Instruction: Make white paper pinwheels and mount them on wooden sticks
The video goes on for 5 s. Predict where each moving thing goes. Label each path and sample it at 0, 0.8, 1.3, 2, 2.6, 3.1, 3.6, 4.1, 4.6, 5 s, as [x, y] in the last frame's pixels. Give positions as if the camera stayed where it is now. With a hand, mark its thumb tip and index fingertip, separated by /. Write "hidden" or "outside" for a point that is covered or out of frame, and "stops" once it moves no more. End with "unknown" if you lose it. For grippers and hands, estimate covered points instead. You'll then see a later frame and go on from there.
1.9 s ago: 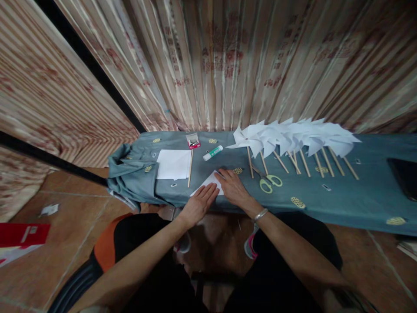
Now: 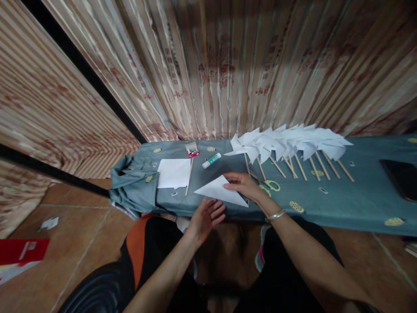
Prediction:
white square paper sheet: [221, 190] [234, 190] [232, 189] [206, 156] [210, 147] [201, 146] [199, 146] [197, 142] [206, 144] [208, 145]
green-handled scissors: [267, 183] [267, 183] [267, 183] [264, 182] [267, 189] [230, 177] [224, 181] [224, 184] [224, 180] [224, 179]
left hand: [206, 198]/[215, 200] [218, 187]/[222, 182] [219, 180]/[218, 181] [193, 161]/[193, 155] [198, 149]/[196, 148] [190, 149]/[191, 149] [187, 151]/[187, 149] [185, 149]/[185, 148] [195, 148]/[194, 148] [198, 149]/[197, 150]
right hand: [223, 188]/[220, 179] [243, 173]/[239, 174] [255, 161]/[250, 163] [267, 190]/[269, 185] [276, 200]/[268, 195] [246, 188]/[234, 182] [231, 188]/[225, 188] [230, 192]/[222, 188] [228, 189]/[221, 186] [227, 188]/[221, 185]

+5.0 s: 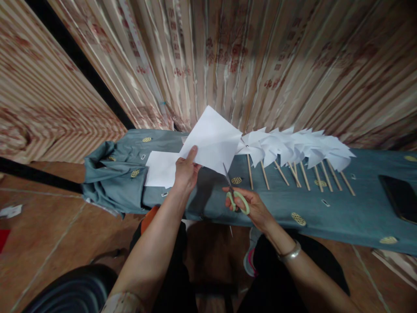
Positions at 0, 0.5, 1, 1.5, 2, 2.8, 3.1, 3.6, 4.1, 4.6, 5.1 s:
white square paper sheet: [212, 142] [213, 142] [212, 142] [218, 146] [218, 147] [220, 150] [223, 152] stops
left hand: [199, 145]/[198, 146] [199, 146]/[197, 146] [198, 146]/[197, 146] [204, 149]/[202, 149] [203, 149]/[202, 150] [207, 152]/[205, 152] [208, 153]/[206, 153] [209, 154]/[207, 153] stops

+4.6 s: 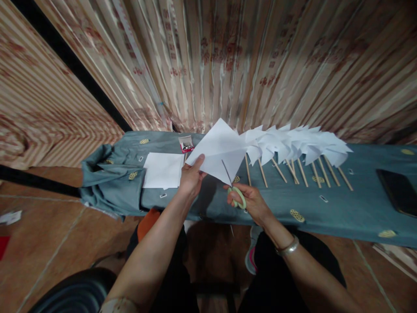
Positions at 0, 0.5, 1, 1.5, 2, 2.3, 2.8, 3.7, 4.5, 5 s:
white square paper sheet: [220, 152] [221, 152] [221, 153] [220, 152] [220, 152] [212, 149] [222, 170] [241, 157] [205, 143] [206, 143]
green-handled scissors: [233, 187] [233, 186] [232, 187] [232, 186] [231, 187] [232, 196] [280, 172] [271, 160] [232, 188] [221, 196]
left hand: [206, 154]/[204, 155] [207, 155]/[205, 155] [207, 155]/[204, 154] [206, 156]/[204, 155] [207, 154]/[204, 155] [199, 151]/[197, 152] [208, 163]/[205, 163] [245, 185]/[241, 170] [213, 160]/[208, 155] [213, 160]/[210, 155]
right hand: [228, 193]/[223, 191] [230, 191]/[225, 192] [228, 191]/[225, 193] [226, 193]/[228, 197] [227, 193]/[225, 194] [232, 211]/[226, 205] [263, 186]/[266, 173] [251, 167]/[259, 163] [220, 195]/[221, 190] [213, 205]/[213, 204]

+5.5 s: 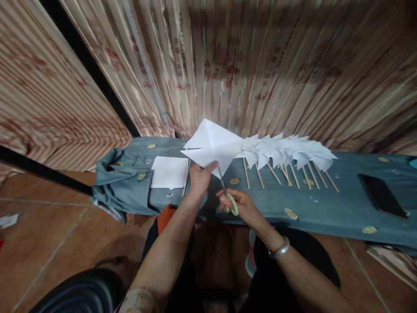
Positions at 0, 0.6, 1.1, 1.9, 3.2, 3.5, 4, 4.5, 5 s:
white square paper sheet: [212, 147] [212, 147] [212, 148] [212, 147] [219, 152] [219, 152] [220, 153] [223, 154] [223, 155]
left hand: [218, 162]/[216, 158] [219, 162]/[216, 159] [218, 161]/[215, 157] [214, 160]/[212, 159] [221, 166]/[219, 164] [221, 166]/[219, 164] [222, 168]/[220, 167] [224, 169]/[221, 169] [225, 170]/[223, 168]
right hand: [219, 197]/[217, 199] [218, 197]/[217, 200] [218, 198]/[217, 199] [216, 199]/[217, 198] [219, 195]/[220, 193] [219, 195]/[220, 193] [220, 194]/[220, 192] [220, 193]/[223, 189] [220, 193]/[223, 189]

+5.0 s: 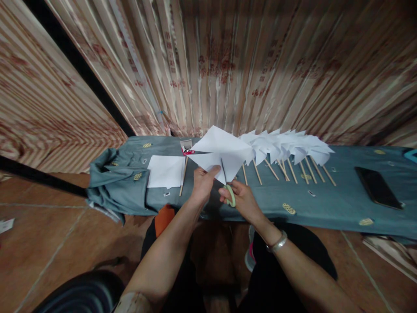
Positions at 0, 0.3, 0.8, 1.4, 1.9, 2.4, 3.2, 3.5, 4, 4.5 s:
white square paper sheet: [219, 152] [219, 153] [218, 152] [219, 152] [200, 147] [232, 169] [242, 154] [227, 161] [206, 151] [208, 149]
green-handled scissors: [227, 183] [226, 183] [227, 183] [226, 183] [233, 196] [273, 163] [270, 165] [254, 164] [236, 180] [226, 191]
left hand: [221, 167]/[219, 166] [222, 167]/[219, 167] [221, 168]/[219, 168] [220, 167]/[218, 167] [207, 160]/[203, 155] [224, 181]/[220, 177] [217, 164]/[222, 165] [218, 165]/[222, 162] [197, 154]/[197, 150] [197, 153]/[197, 148]
right hand: [216, 191]/[220, 187] [217, 190]/[220, 188] [217, 192]/[220, 190] [216, 191]/[219, 191] [230, 206]/[229, 204] [266, 167]/[258, 168] [255, 162]/[256, 162] [241, 164]/[242, 164] [230, 184]/[223, 185] [221, 197]/[216, 198]

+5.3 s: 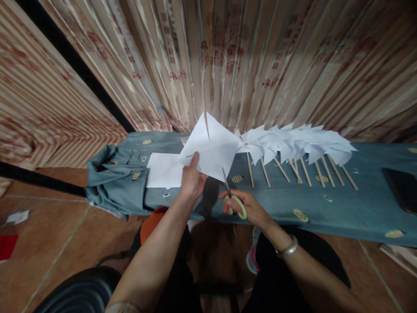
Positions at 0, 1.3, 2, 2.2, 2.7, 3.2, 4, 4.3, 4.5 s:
white square paper sheet: [211, 148] [215, 150] [217, 153] [219, 155] stops
left hand: [200, 152]/[198, 145] [203, 155]/[201, 147] [205, 156]/[205, 150] [207, 158]/[209, 154] [208, 158]/[209, 155] [208, 158]/[211, 156] stops
right hand: [223, 201]/[220, 201] [222, 198]/[222, 198] [222, 199]/[222, 196] [223, 197]/[224, 197] [224, 196]/[226, 199] [225, 194]/[226, 199] [224, 194]/[228, 200] [224, 195]/[232, 202] [224, 195]/[234, 202]

